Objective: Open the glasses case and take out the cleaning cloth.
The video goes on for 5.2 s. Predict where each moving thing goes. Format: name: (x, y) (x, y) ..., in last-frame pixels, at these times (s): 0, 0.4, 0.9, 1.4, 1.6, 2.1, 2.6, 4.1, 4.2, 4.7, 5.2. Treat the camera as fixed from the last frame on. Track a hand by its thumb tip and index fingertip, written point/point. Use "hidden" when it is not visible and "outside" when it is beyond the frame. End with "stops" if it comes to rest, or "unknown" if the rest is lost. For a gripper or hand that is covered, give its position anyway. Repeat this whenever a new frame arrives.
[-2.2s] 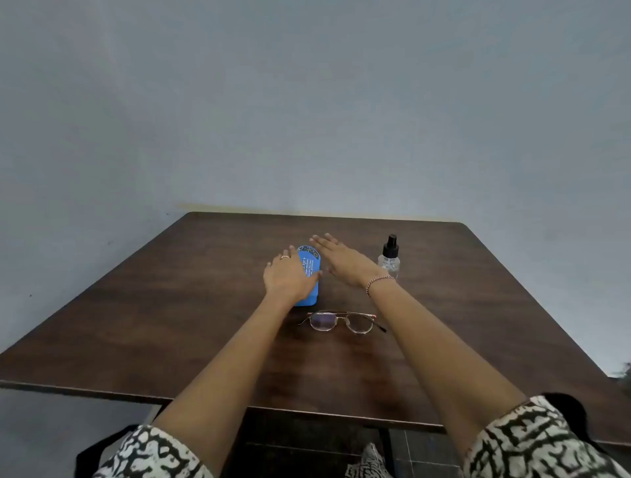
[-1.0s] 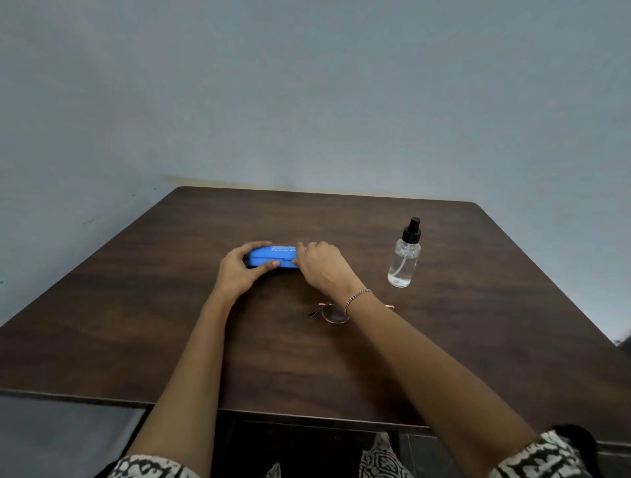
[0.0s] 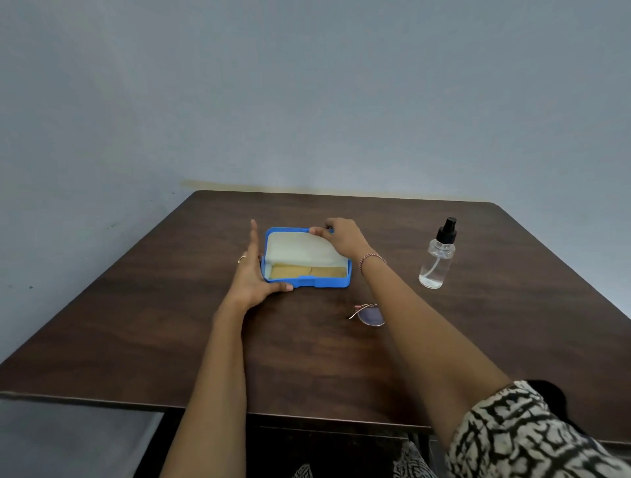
blue glasses case: (307, 258) (296, 255) (288, 251) (289, 258) stops
yellow cleaning cloth: (308, 272) (308, 272) (308, 272) (308, 272) (308, 272) (291, 263) (294, 259) (350, 279) (345, 288) (328, 300) (322, 290)
left hand: (294, 288)/(252, 222) (285, 282)/(235, 218) (270, 256)/(223, 225) (258, 259)/(245, 247) (257, 258)/(254, 260) (257, 269)/(247, 260) (256, 262)/(250, 263) (332, 272)/(336, 274) (329, 270)/(332, 274) (305, 269)/(318, 268) (301, 268)/(315, 262)
right hand: (309, 227)/(332, 237) (297, 226)/(312, 228) (311, 243)/(328, 228) (332, 254)/(332, 248) (330, 255)/(332, 246) (336, 255)/(333, 246) (332, 246)/(332, 247) (340, 234)/(344, 208) (340, 239)/(341, 214) (324, 285)/(320, 276) (323, 288)/(331, 274)

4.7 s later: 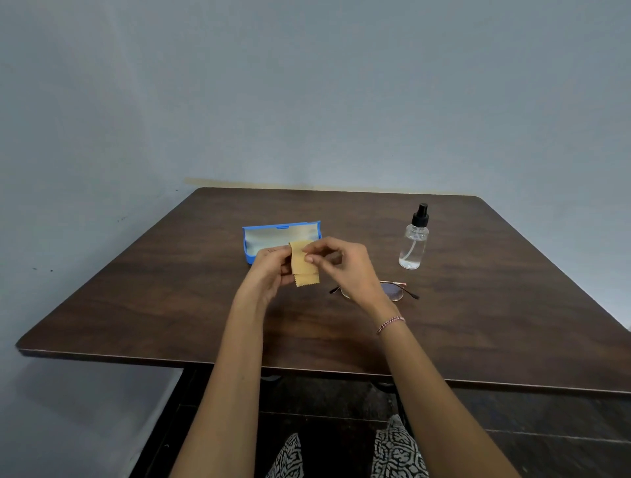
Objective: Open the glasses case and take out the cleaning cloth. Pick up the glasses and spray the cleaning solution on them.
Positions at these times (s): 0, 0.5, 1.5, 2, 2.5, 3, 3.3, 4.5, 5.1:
yellow cleaning cloth: (305, 262) (304, 259) (297, 274) (298, 280) stops
metal-framed glasses: (381, 291) (381, 291) (381, 291) (381, 291) (381, 291) (381, 291) (376, 290) (384, 289) (379, 278)
left hand: (293, 249)/(305, 248) (289, 248)/(302, 242) (286, 258)/(293, 258) (295, 279)/(295, 262) (293, 268)/(289, 251) (359, 269)/(359, 268) (367, 272)/(363, 270) (361, 280)/(366, 272) (360, 266)/(361, 267)
right hand: (308, 259)/(305, 251) (308, 265)/(316, 252) (307, 278)/(317, 262) (312, 280)/(306, 274) (319, 270)/(316, 268) (390, 265)/(386, 262) (388, 279)/(386, 275) (396, 271)/(395, 273) (414, 252)/(408, 254)

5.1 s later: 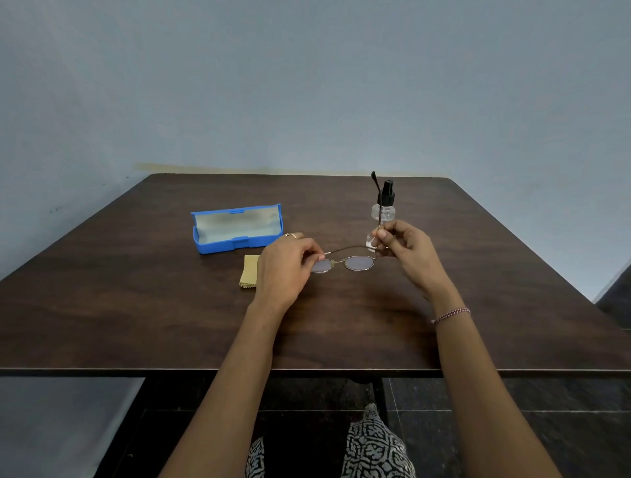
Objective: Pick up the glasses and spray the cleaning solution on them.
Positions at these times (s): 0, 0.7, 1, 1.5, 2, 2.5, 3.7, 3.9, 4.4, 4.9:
metal-framed glasses: (340, 262) (359, 241) (362, 235) (340, 203) (343, 192) (347, 193) (350, 200) (351, 199) (343, 197) (338, 196)
clear spray bottle with black nozzle: (383, 217) (383, 217) (383, 217) (383, 217) (397, 219) (402, 220) (366, 227) (368, 229) (360, 234) (386, 226)
left hand: (321, 250)/(322, 251) (325, 229)/(325, 226) (329, 227)/(329, 225) (305, 204)/(306, 205) (311, 193)/(312, 194) (317, 194)/(318, 195) (322, 192)/(324, 190) (322, 191)/(324, 190) (313, 190)/(315, 189) (303, 190)/(306, 191)
right hand: (379, 233)/(373, 235) (403, 219)/(398, 222) (409, 213)/(403, 214) (385, 197)/(400, 165) (388, 210)/(409, 172) (394, 202)/(374, 191) (347, 218)/(352, 175) (349, 217)/(355, 186) (340, 226)/(342, 193) (370, 213)/(378, 180)

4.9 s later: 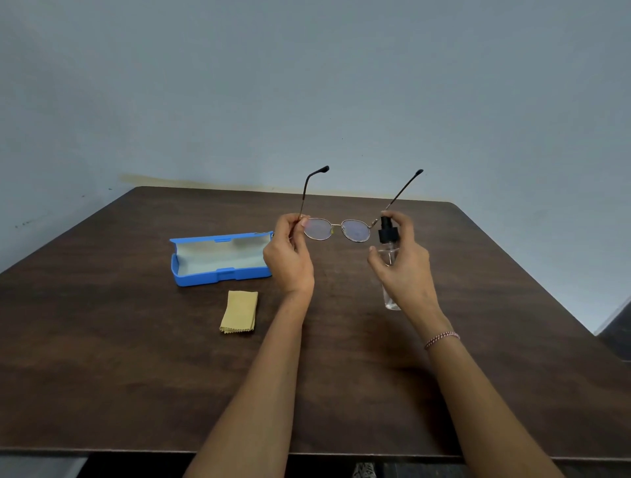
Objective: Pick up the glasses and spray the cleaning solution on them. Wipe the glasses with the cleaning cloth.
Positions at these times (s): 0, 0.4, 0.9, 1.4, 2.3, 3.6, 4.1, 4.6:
yellow cleaning cloth: (240, 311) (240, 311) (240, 311) (240, 311) (240, 311) (270, 295) (334, 237) (303, 235)
metal-framed glasses: (337, 228) (333, 227) (331, 226) (332, 229) (327, 227) (269, 231) (326, 238) (320, 232)
clear spray bottle with black nozzle: (390, 264) (385, 266) (390, 266) (401, 247) (404, 252) stops
left hand: (298, 219)/(302, 219) (296, 220)/(298, 220) (292, 219)/(296, 219) (295, 222)/(297, 222) (288, 222)/(291, 222) (227, 228)/(228, 230) (292, 229)/(293, 233) (287, 228)/(288, 229)
right hand: (373, 248)/(382, 213) (367, 254)/(373, 217) (373, 251)/(381, 218) (380, 241)/(415, 205) (418, 222)/(445, 206) (272, 279)/(271, 278) (336, 230)/(340, 214) (309, 235)/(305, 218)

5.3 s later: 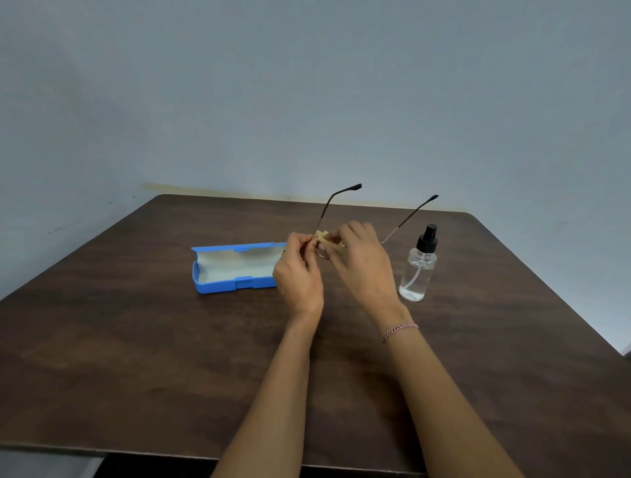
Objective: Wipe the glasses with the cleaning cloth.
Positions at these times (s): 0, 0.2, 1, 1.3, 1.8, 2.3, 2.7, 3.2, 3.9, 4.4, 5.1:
yellow cleaning cloth: (327, 241) (329, 243) (326, 246) (331, 235) (333, 237) (351, 230) (353, 242) (369, 255) (372, 228) (334, 233) (335, 231)
metal-framed glasses: (343, 244) (343, 244) (338, 242) (343, 231) (342, 232) (336, 230) (332, 228) (332, 227) (341, 228) stops
left hand: (310, 240)/(311, 240) (312, 239)/(312, 241) (310, 234)/(310, 233) (316, 228)/(326, 230) (324, 227)/(336, 220) (315, 224)/(326, 221) (311, 224)/(322, 219) (314, 224)/(322, 218) (324, 227)/(332, 218) (329, 231)/(338, 223) (332, 234)/(340, 224)
right hand: (324, 247)/(333, 241) (331, 247)/(330, 238) (332, 256)/(325, 241) (346, 245)/(336, 230) (342, 247)/(333, 230) (366, 221)/(355, 225) (352, 241)/(357, 235) (370, 240)/(379, 238) (374, 221)/(383, 219) (333, 243)/(327, 229) (338, 235)/(331, 217)

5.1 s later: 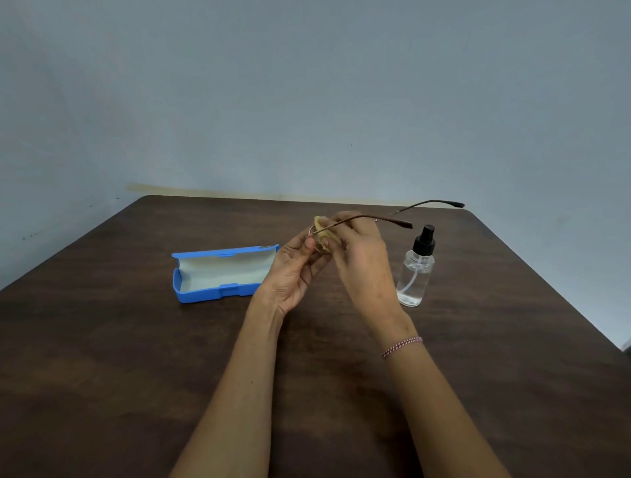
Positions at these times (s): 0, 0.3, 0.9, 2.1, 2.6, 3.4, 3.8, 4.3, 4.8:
yellow cleaning cloth: (324, 234) (319, 242) (312, 238) (320, 243) (326, 242) (329, 243) (332, 240) (324, 227) (326, 232)
right hand: (328, 238)/(320, 219) (326, 246)/(317, 229) (321, 242)/(307, 225) (319, 242)/(314, 227) (330, 245)/(317, 225) (333, 244)/(321, 231) (334, 242)/(323, 227) (332, 239)/(320, 222) (329, 240)/(320, 222)

